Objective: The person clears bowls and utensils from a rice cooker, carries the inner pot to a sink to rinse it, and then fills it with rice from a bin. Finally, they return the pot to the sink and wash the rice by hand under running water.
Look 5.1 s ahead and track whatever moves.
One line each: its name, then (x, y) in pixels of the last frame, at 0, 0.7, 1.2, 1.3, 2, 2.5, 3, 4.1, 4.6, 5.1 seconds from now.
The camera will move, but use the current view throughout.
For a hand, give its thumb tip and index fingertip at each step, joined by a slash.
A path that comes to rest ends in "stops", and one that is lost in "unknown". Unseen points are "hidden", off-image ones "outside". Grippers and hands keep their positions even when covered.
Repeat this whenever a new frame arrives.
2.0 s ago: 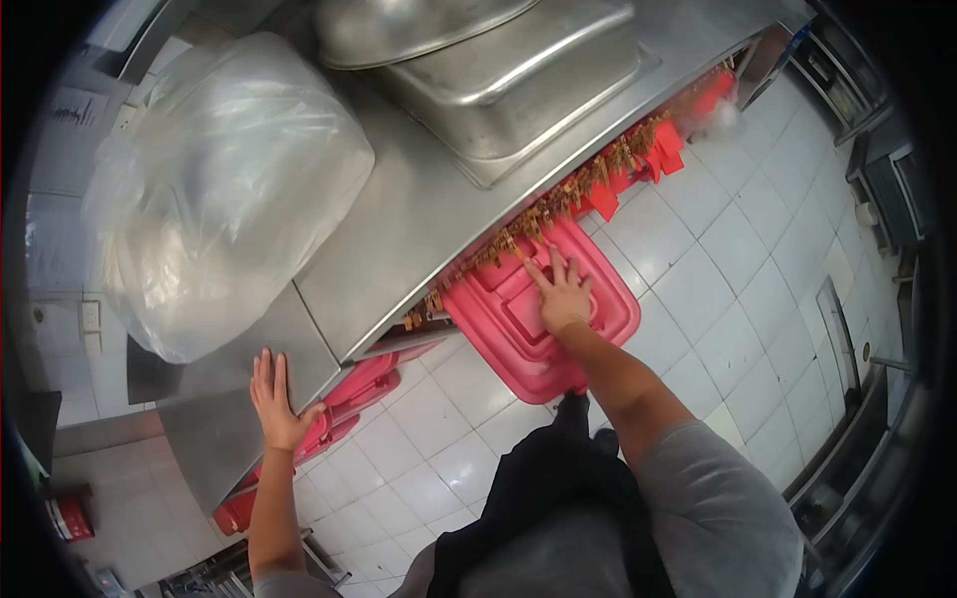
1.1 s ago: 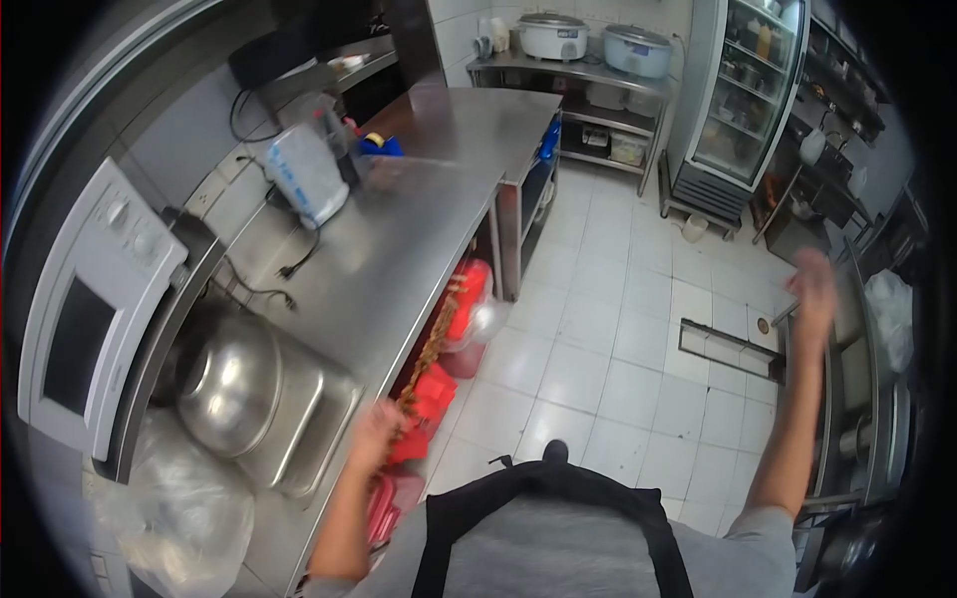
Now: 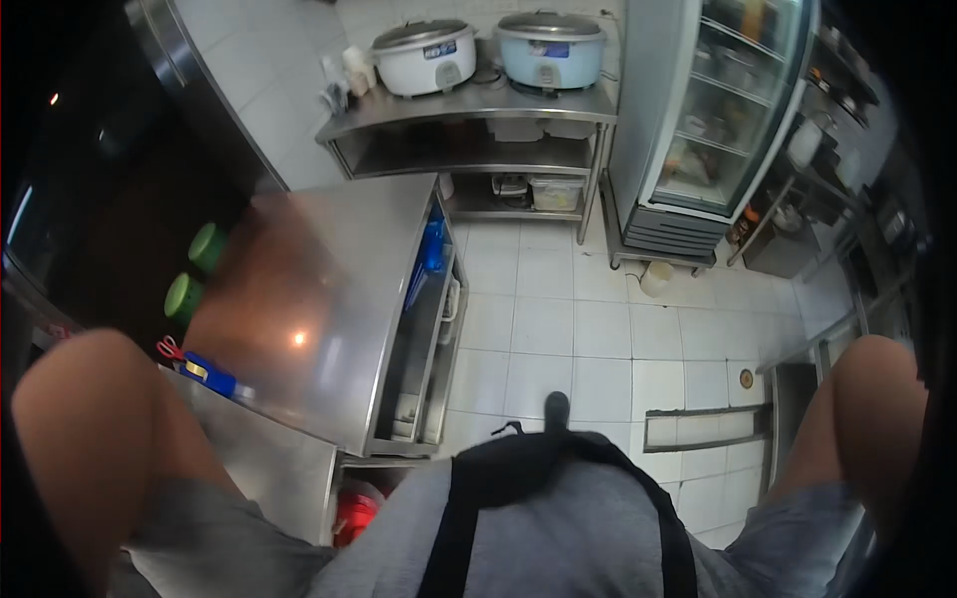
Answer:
steel lid of blue rice cooker: (550, 25) (550, 25) (550, 25) (550, 25) (544, 5) (540, 27) (506, 12) stops
steel lid of white rice cooker: (420, 33) (420, 33) (420, 33) (420, 33) (420, 33) (420, 33) (420, 33) (430, 32) (409, 24) (440, 15)
right hand: (478, 575)/(386, 524) (510, 63)/(467, 62) (508, 10)/(482, 4) outside outside (539, 7)/(540, 4) (448, 9)/(441, 5) (427, 11)/(424, 8) (420, 23)/(404, 15) outside

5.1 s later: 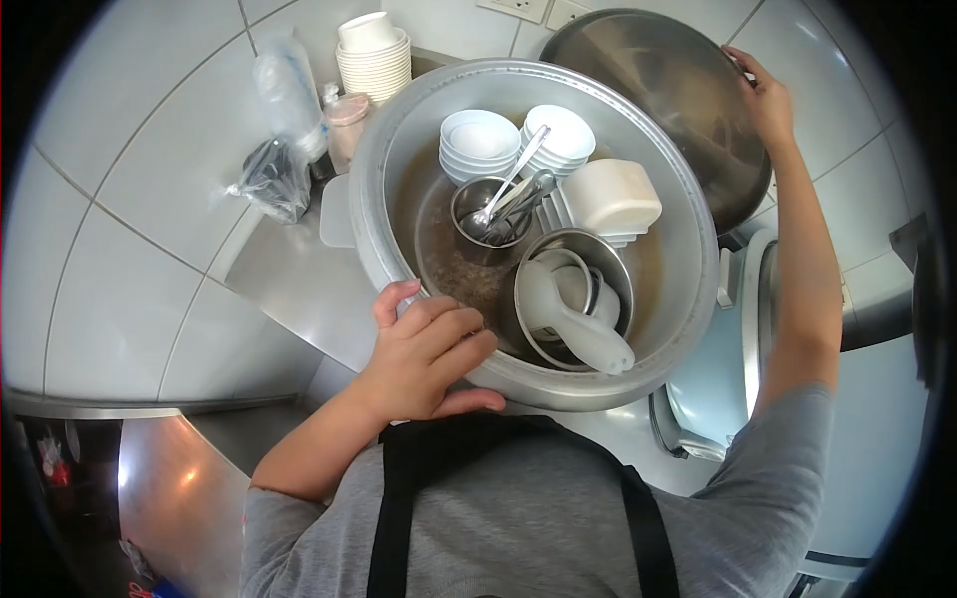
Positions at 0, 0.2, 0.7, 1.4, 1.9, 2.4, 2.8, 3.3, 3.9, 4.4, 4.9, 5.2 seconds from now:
steel lid of white rice cooker: (665, 112) (652, 115) (611, 68) stops
stack of wide white bowls: (480, 147) (480, 147) (480, 147) (478, 148) (453, 38) (189, 260) (257, 467) (312, 572) (302, 581) outside (215, 595) (215, 595)
stack of small white bowls: (558, 139) (558, 139) (558, 139) (558, 139) (558, 139) (562, 140) (561, 130) (584, 82) (309, 70) (232, 553) (198, 566) (188, 579)
left hand: (505, 403)/(486, 342) (508, 391)/(490, 330) (475, 382)/(468, 327) (406, 99)/(413, 81) (442, 18)/(456, 25) (163, 319)/(174, 257) (273, 528)/(254, 479) outside/(313, 581) outside outside outside outside
right hand: (736, 71)/(728, 43) (722, 79)/(716, 57) (509, 98)/(511, 92) (489, 141)/(476, 131) (488, 14)/(474, 16) (582, 143)/(576, 139) (585, 140)/(567, 131) (598, 88)/(584, 86) (370, 58)/(351, 66) (234, 557)/(220, 544) (199, 571)/(193, 559) (184, 587)/(186, 570)

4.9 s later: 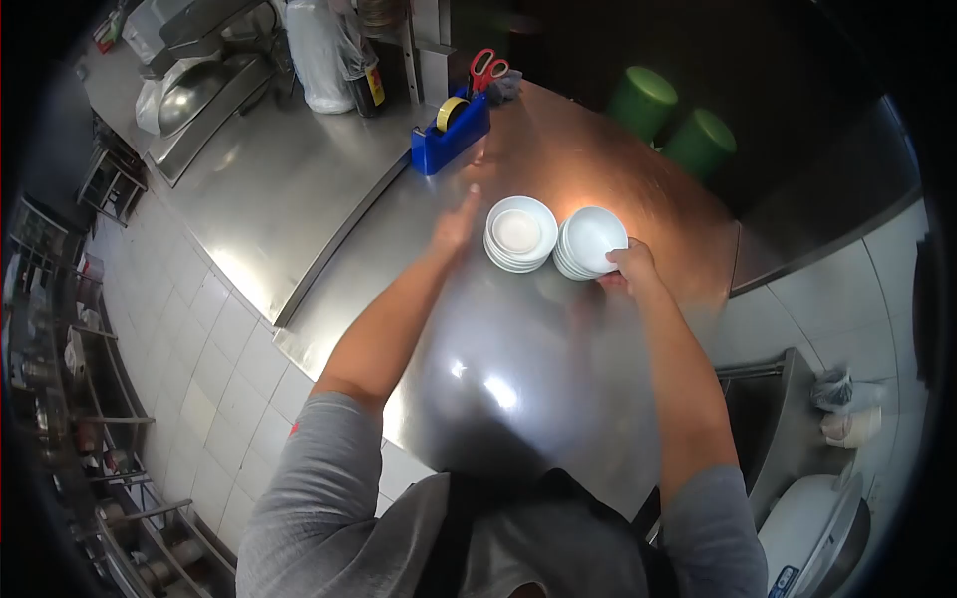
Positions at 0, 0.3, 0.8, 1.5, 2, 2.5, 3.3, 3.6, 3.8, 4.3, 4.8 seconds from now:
stack of wide white bowls: (519, 235) (519, 235) (516, 229) (488, 205) (409, 168) stops
stack of small white bowls: (591, 242) (581, 215) (577, 208) (538, 168) (446, 127) stops
blue tape dispenser with scissors: (450, 132) (452, 127) (449, 133) (362, 249) (343, 283) (361, 233) (372, 234) (364, 236) stops
small steel pot: (798, 573) (798, 573) (798, 573) (798, 573) (798, 573) (798, 573) (798, 573) (798, 573) (796, 574) hidden outside
steel cup of utensils: (820, 526) (820, 526) (820, 526) (820, 526) (820, 526) (820, 526) (820, 526) (820, 526) (820, 526) (818, 527) (853, 533)
left hand: (481, 198)/(467, 205) (439, 153)/(408, 133) (440, 157)/(410, 139) (359, 281)/(330, 268) (334, 314)/(303, 298) (350, 267)/(315, 256) (474, 319)/(420, 307) (803, 440)/(813, 408) (848, 544)/(858, 542) (829, 516)/(826, 522) (865, 513)/(867, 514)
right hand: (608, 252)/(609, 243) (599, 217)/(598, 222) (576, 219)/(585, 245) (537, 184)/(547, 203) (450, 138)/(464, 155) (543, 387)/(544, 363) (832, 576)/(831, 576) (809, 561)/(814, 553) (804, 561)/(808, 553) unknown

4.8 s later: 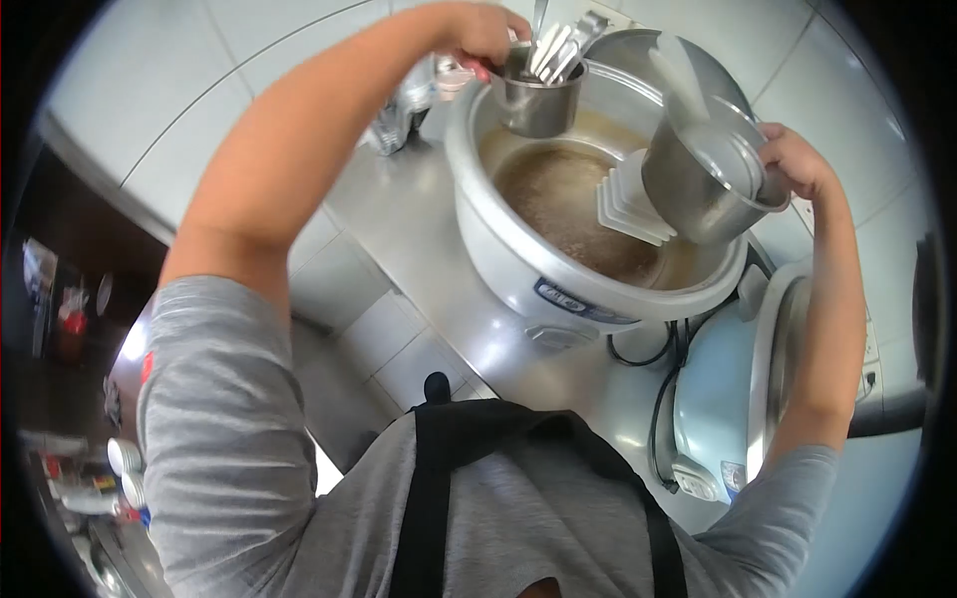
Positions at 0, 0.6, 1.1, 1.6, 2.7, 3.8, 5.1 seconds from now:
small steel pot: (712, 172) (287, 132) (349, 172) (330, 166) (349, 164) (345, 168) (339, 168)
steel cup of utensils: (537, 93) (210, 265) (242, 234) (365, 215) (406, 230) (406, 230) (360, 182)
bunch of white rice paddles: (685, 87) (295, 89) (344, 135) (321, 136) (346, 121) (363, 136) (354, 123)
left hand: (495, 66)/(525, 51) (179, 270)/(190, 237) (211, 243)/(220, 213) (338, 215)/(348, 189) (331, 169)/(326, 163) (331, 160)/(341, 130) (302, 156)/(299, 147)
right hand: (757, 158)/(739, 142) (333, 119)/(330, 121) (355, 145)/(381, 131) (366, 163)/(373, 126) (349, 152)/(355, 148) (353, 126)/(368, 121) (344, 205)/(346, 199)

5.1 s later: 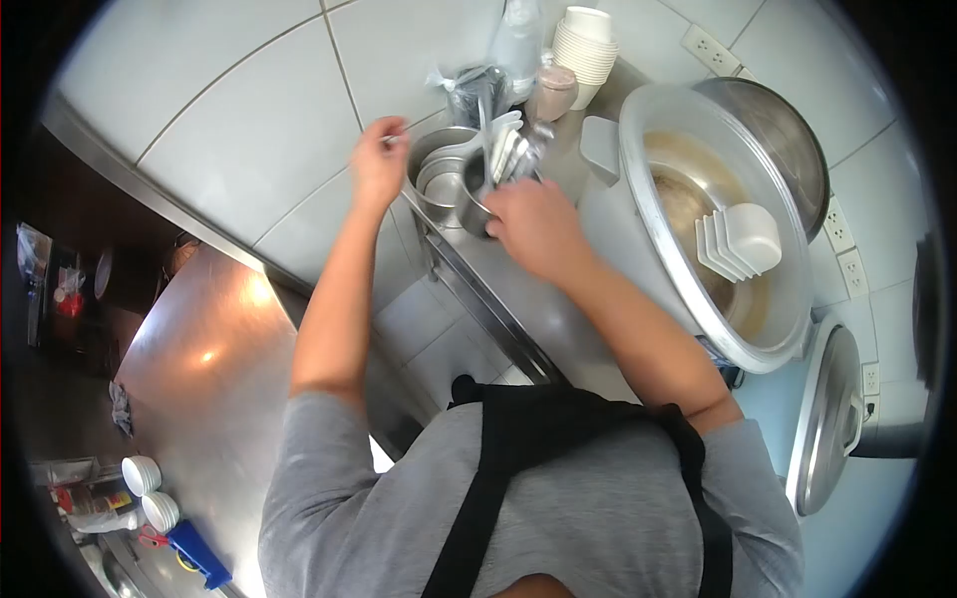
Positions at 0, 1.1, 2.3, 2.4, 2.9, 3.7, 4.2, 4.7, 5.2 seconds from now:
steel cup of utensils: (493, 191) (435, 129) (435, 129) (435, 129) (435, 129) (435, 129) hidden hidden hidden
stack of square white dishes: (737, 241) (750, 232) outside outside (217, 584) outside hidden hidden hidden
large metal inner pot: (713, 224) (713, 224) (757, 376) (749, 311) (760, 309) hidden hidden outside outside
left hand: (410, 144)/(404, 131) (490, 183)/(458, 159) outside outside (233, 579)/outside (264, 550)/(222, 548) (482, 575)/(487, 549) outside outside
right hand: (496, 226)/(498, 218) (769, 264)/(777, 208) (679, 437)/(692, 386) (703, 361)/(722, 306) (738, 360)/(763, 341) unknown

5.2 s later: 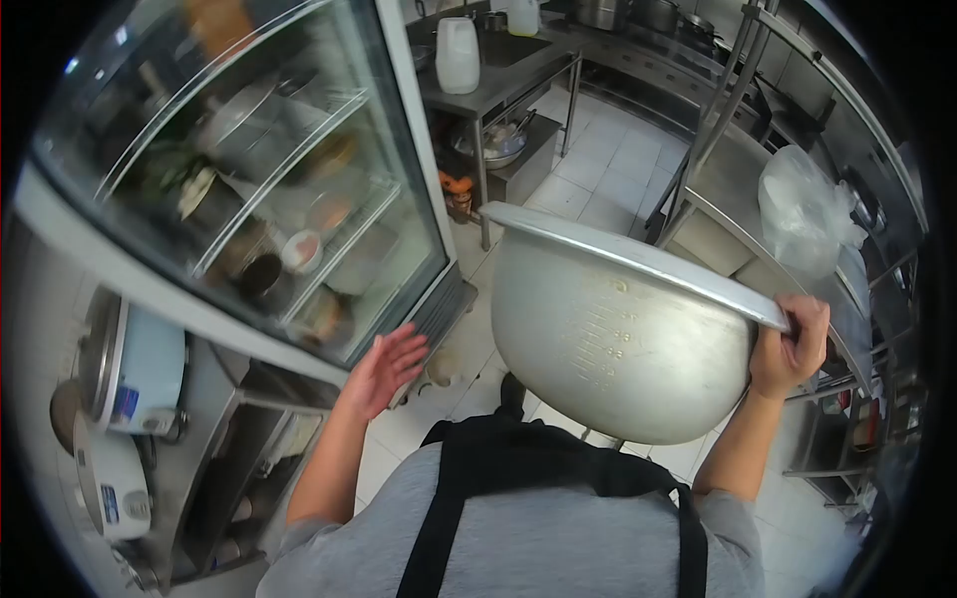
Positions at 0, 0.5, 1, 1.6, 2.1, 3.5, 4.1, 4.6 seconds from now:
large metal inner pot: (628, 321) (607, 141) (550, 52) (494, 31) (491, 45) stops
plastic jug of yellow detergent: (523, 13) (523, 13) (523, 13) (523, 13) (529, 10) (543, 98) (527, 95) hidden
left hand: (378, 333)/(410, 327) (507, 39)/(523, 46) outside outside (481, 2)/(479, 3) (555, 54)/(559, 68) (554, 50)/(559, 62) (561, 47)/(560, 54)
right hand: (769, 301)/(782, 298) (699, 83)/(711, 81) (626, 49)/(624, 42) (556, 32)/(551, 24) (541, 1)/outside (545, 96)/(545, 98) (552, 99)/(553, 100) (521, 3)/(518, 6)

